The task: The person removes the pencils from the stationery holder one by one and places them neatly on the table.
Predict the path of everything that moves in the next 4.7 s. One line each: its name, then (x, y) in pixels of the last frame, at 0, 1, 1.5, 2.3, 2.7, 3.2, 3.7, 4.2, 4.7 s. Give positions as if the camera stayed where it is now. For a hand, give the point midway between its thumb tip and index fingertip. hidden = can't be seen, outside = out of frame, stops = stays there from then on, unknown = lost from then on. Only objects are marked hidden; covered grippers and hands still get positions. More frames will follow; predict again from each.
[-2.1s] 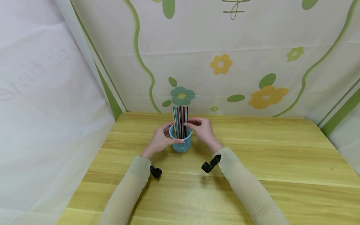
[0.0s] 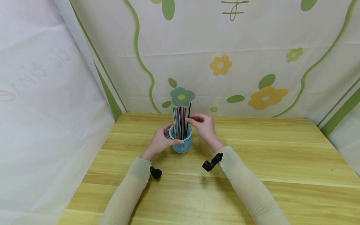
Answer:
black pencil with yellow stripes: (188, 121) (190, 117) (192, 112) (205, 105) (210, 106) (215, 107) (217, 111) (213, 119) (210, 126)
right hand: (187, 117) (190, 112) (193, 107) (206, 100) (212, 99) (217, 101) (219, 105) (215, 113) (211, 119)

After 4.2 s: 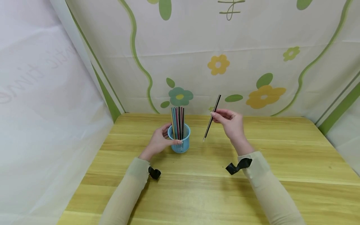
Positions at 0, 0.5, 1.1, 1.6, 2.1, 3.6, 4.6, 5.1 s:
black pencil with yellow stripes: (212, 119) (208, 126) (205, 132) (204, 135) (203, 137) (201, 140) (200, 143) (200, 144)
right hand: (213, 112) (209, 119) (206, 124) (205, 128) (204, 129) (202, 133) (201, 134) (200, 136)

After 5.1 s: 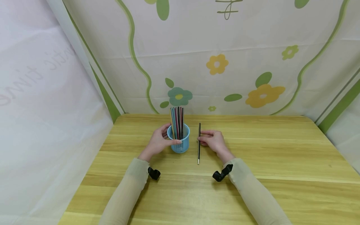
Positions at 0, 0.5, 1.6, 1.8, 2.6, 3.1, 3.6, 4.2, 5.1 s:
right hand: (199, 136) (199, 138) (198, 139) (198, 139) (199, 136) (197, 128) (193, 119) (186, 112) (182, 120)

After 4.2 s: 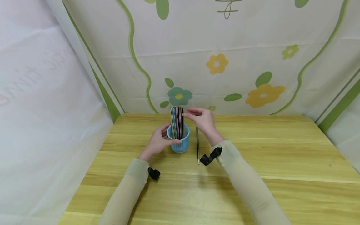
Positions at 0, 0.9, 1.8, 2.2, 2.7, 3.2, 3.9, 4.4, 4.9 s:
black pencil with white lettering: hidden hidden (182, 126) (182, 125) (184, 124) (185, 123) (185, 121) (186, 120) (187, 119)
right hand: (186, 111) (181, 119) (182, 122) (182, 122) (183, 119) (184, 118) (185, 116) (186, 115) (187, 113)

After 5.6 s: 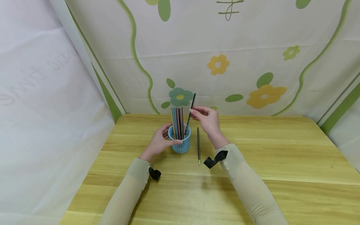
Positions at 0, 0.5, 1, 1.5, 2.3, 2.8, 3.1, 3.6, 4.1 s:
black pencil with white lettering: (190, 116) (192, 114) (194, 112) (197, 111) (202, 112) (205, 113) (206, 113) (208, 114) (210, 116)
right hand: (191, 109) (193, 107) (196, 105) (200, 104) (205, 105) (207, 105) (208, 106) (210, 107) (212, 109)

